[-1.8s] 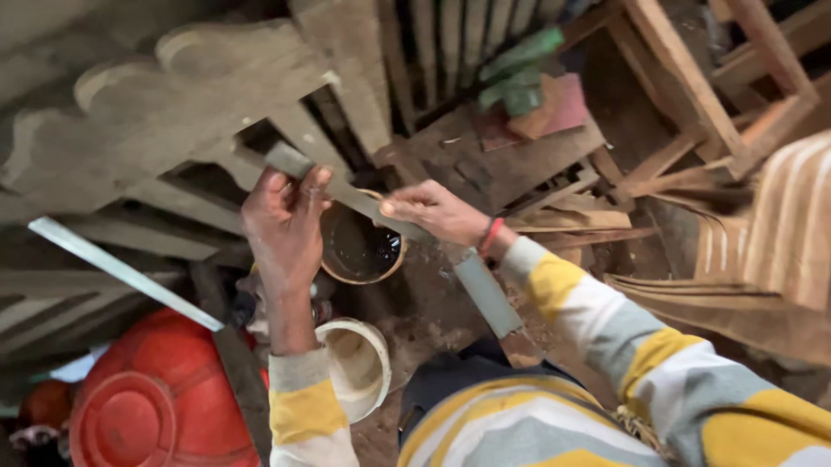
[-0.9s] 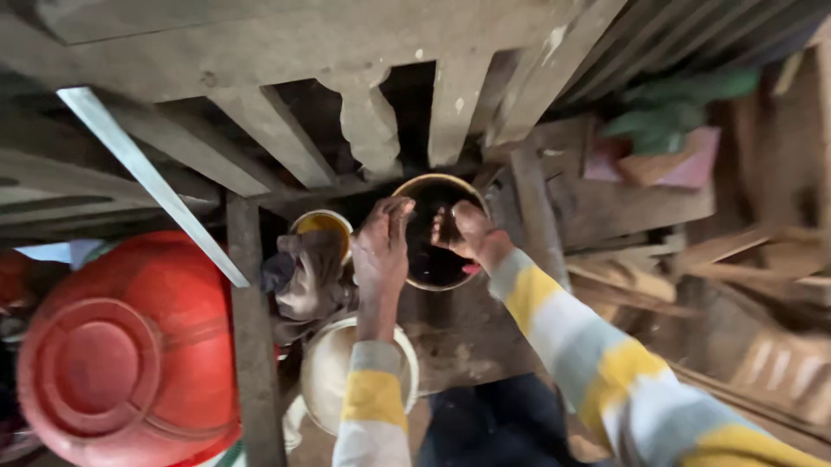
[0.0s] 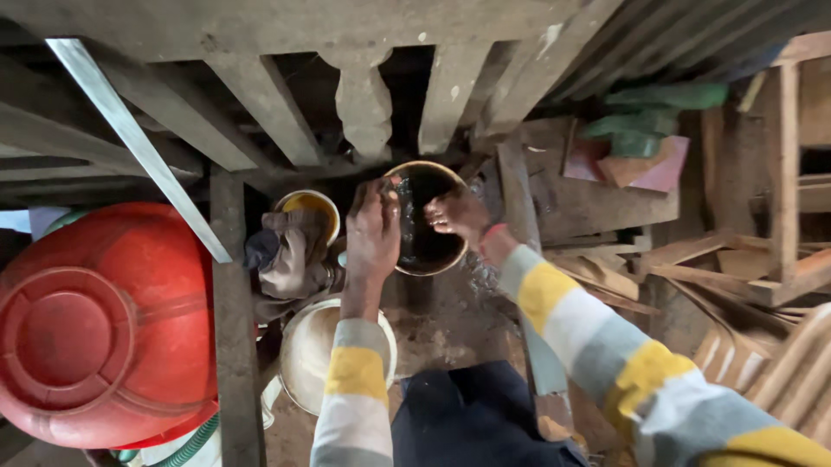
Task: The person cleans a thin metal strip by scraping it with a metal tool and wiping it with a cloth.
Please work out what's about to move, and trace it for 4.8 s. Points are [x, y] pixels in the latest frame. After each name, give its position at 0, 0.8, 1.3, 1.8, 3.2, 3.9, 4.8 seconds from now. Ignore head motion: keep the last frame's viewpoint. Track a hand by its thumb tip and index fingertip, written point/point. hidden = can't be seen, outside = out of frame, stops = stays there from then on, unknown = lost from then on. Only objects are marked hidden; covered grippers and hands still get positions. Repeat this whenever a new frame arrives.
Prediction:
long thin steel blade strip: [388, 208] [402, 219] [388, 213] [352, 217] [443, 193] [569, 152] [656, 290]
left hand: [392, 195]/[393, 183] [405, 210]/[406, 198] [401, 197]/[392, 195] [363, 200]/[359, 197] [433, 220]/[429, 208] [418, 219]/[415, 199] [631, 239]/[631, 214]
right hand: [439, 197]/[430, 207] [437, 164]/[428, 177] [453, 162]/[436, 178] [426, 182]/[423, 189] [459, 183]/[460, 168] [716, 63]/[734, 45] [729, 384]/[683, 338]

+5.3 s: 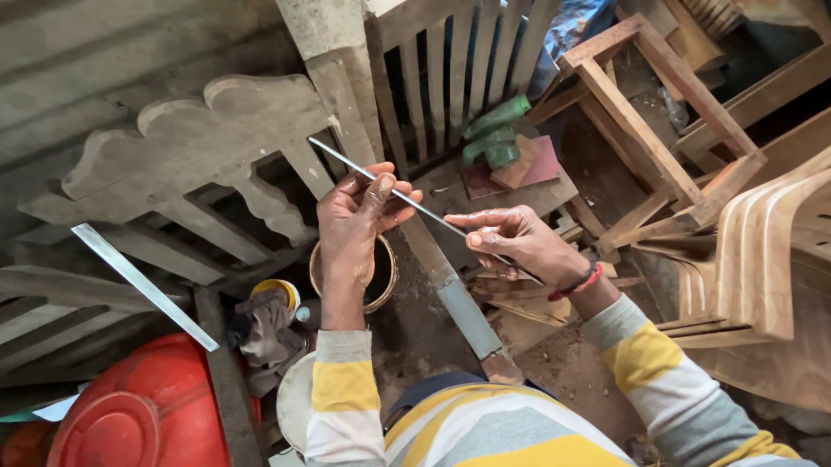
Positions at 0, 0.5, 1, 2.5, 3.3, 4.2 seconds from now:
long thin steel blade strip: [426, 211] [452, 192] [461, 200] [477, 282] [486, 332] [470, 325]
left hand: [385, 178]/[390, 170] [436, 170]/[431, 152] [440, 185]/[438, 160] [341, 249]/[348, 251] [436, 317]/[424, 304] [473, 317]/[419, 282]
right hand: [472, 242]/[449, 221] [496, 232]/[487, 205] [503, 239]/[497, 213] [504, 312]/[502, 297] [514, 345]/[499, 343] [508, 354]/[491, 336]

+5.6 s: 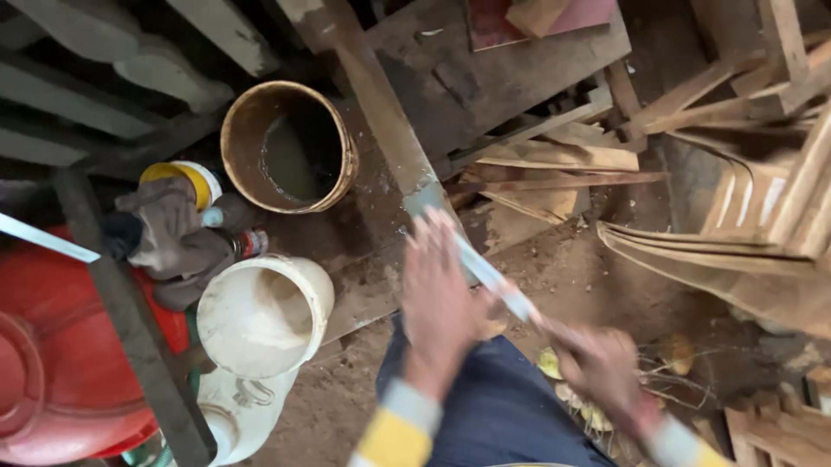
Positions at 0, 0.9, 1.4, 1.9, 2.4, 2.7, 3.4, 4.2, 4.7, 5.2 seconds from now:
long thin steel blade strip: [499, 285] [488, 277] [476, 260] [453, 244] [413, 208] [451, 269] [386, 189] [476, 287] [449, 273] [412, 222]
left hand: [511, 289]/[435, 213] [500, 286]/[413, 209] [476, 262]/[394, 190] [456, 245]/[364, 169] [424, 203]/[326, 126] [449, 262]/[352, 203] [390, 185]/[283, 125] [486, 283]/[373, 219] [453, 272]/[350, 212] [415, 216]/[306, 156]
right hand: [546, 335]/[528, 311] [541, 333]/[528, 312] [527, 313]/[519, 295] [507, 299]/[497, 280] [471, 253]/[458, 233] [503, 311]/[494, 292] [443, 216]/[430, 200] [532, 313]/[516, 291] [514, 316]/[496, 299] [482, 261]/[465, 244]

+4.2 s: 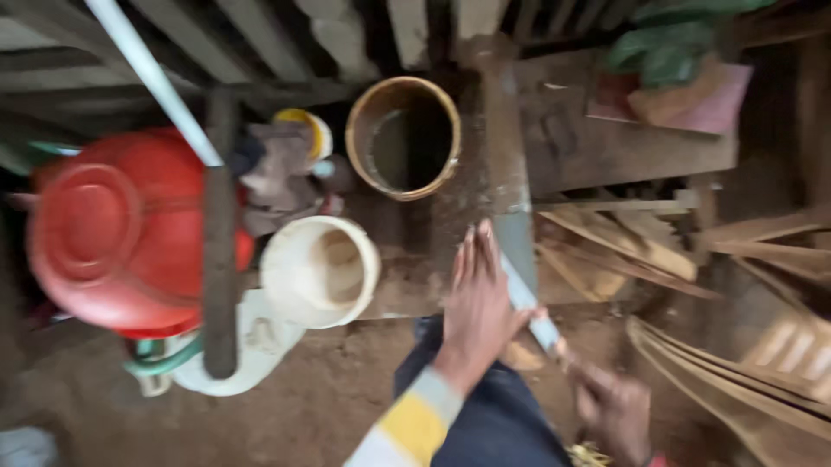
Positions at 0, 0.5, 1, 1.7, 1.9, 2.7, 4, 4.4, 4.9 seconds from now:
long thin steel blade strip: [534, 315] [513, 293] [495, 236] [520, 340] [484, 231] [487, 263] [478, 224] [478, 231] [502, 234]
left hand: [550, 313]/[485, 216] [517, 293]/[457, 204] [502, 231]/[441, 142] [518, 325]/[456, 238] [488, 228]/[422, 146] [487, 256]/[424, 174] [483, 220]/[418, 135] [481, 223]/[414, 134] [504, 235]/[455, 145]
right hand: [567, 362]/[561, 336] [554, 357]/[545, 334] [539, 297]/[528, 276] [555, 383]/[543, 361] [529, 293]/[518, 272] [529, 311]/[515, 297] [521, 276]/[511, 257] [511, 273]/[504, 253] [541, 302]/[537, 278]

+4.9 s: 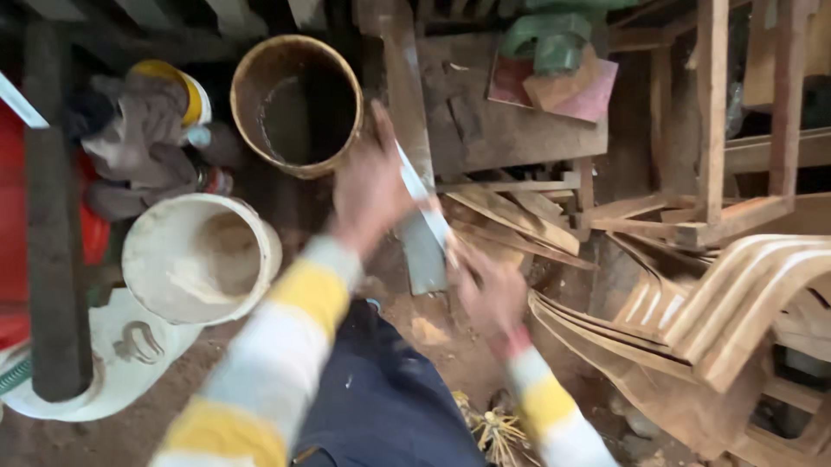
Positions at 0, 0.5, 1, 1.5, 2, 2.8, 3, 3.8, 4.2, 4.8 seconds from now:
long thin steel blade strip: [427, 208] [442, 229] [442, 237] [442, 271] [449, 312] [443, 191] [451, 233] [448, 270] [446, 267] [460, 306]
left hand: [430, 208]/[379, 112] [443, 229]/[396, 144] [444, 232]/[387, 143] [440, 261]/[377, 170] [458, 315]/[399, 218] [441, 170]/[437, 159] [475, 224]/[485, 221] [448, 263]/[411, 189] [453, 273]/[413, 186] [445, 306]/[420, 224]
right hand: [465, 275]/[461, 252] [475, 295]/[470, 274] [478, 296]/[474, 280] [485, 325]/[469, 305] [484, 360]/[479, 344] [486, 247]/[503, 206] [542, 272]/[558, 239] [475, 342]/[466, 309] [477, 339]/[462, 304] [492, 377]/[477, 350]

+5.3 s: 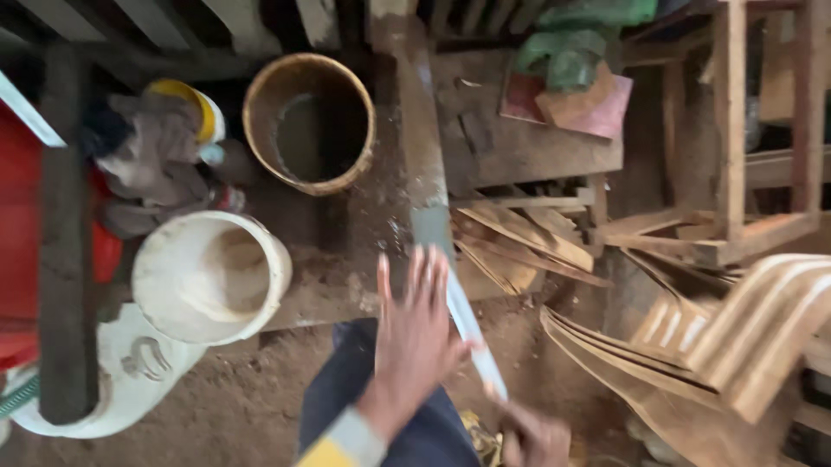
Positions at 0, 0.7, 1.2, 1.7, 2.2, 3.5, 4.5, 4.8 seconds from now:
long thin steel blade strip: [475, 344] [447, 216] [474, 288] [461, 291] [465, 350] [472, 292] [436, 326] [435, 324]
left hand: [455, 311]/[429, 234] [447, 185]/[411, 132] [463, 266]/[442, 192] [435, 287]/[426, 211] [459, 336]/[425, 249] [427, 205]/[428, 200] [421, 243]/[415, 248] [415, 240]/[415, 240]
right hand: [513, 414]/[489, 382] [473, 284]/[468, 275] [495, 361]/[486, 341] [492, 370]/[482, 352] [500, 414]/[482, 379] [517, 337]/[488, 306] [463, 383]/[447, 350] [469, 379]/[446, 349]

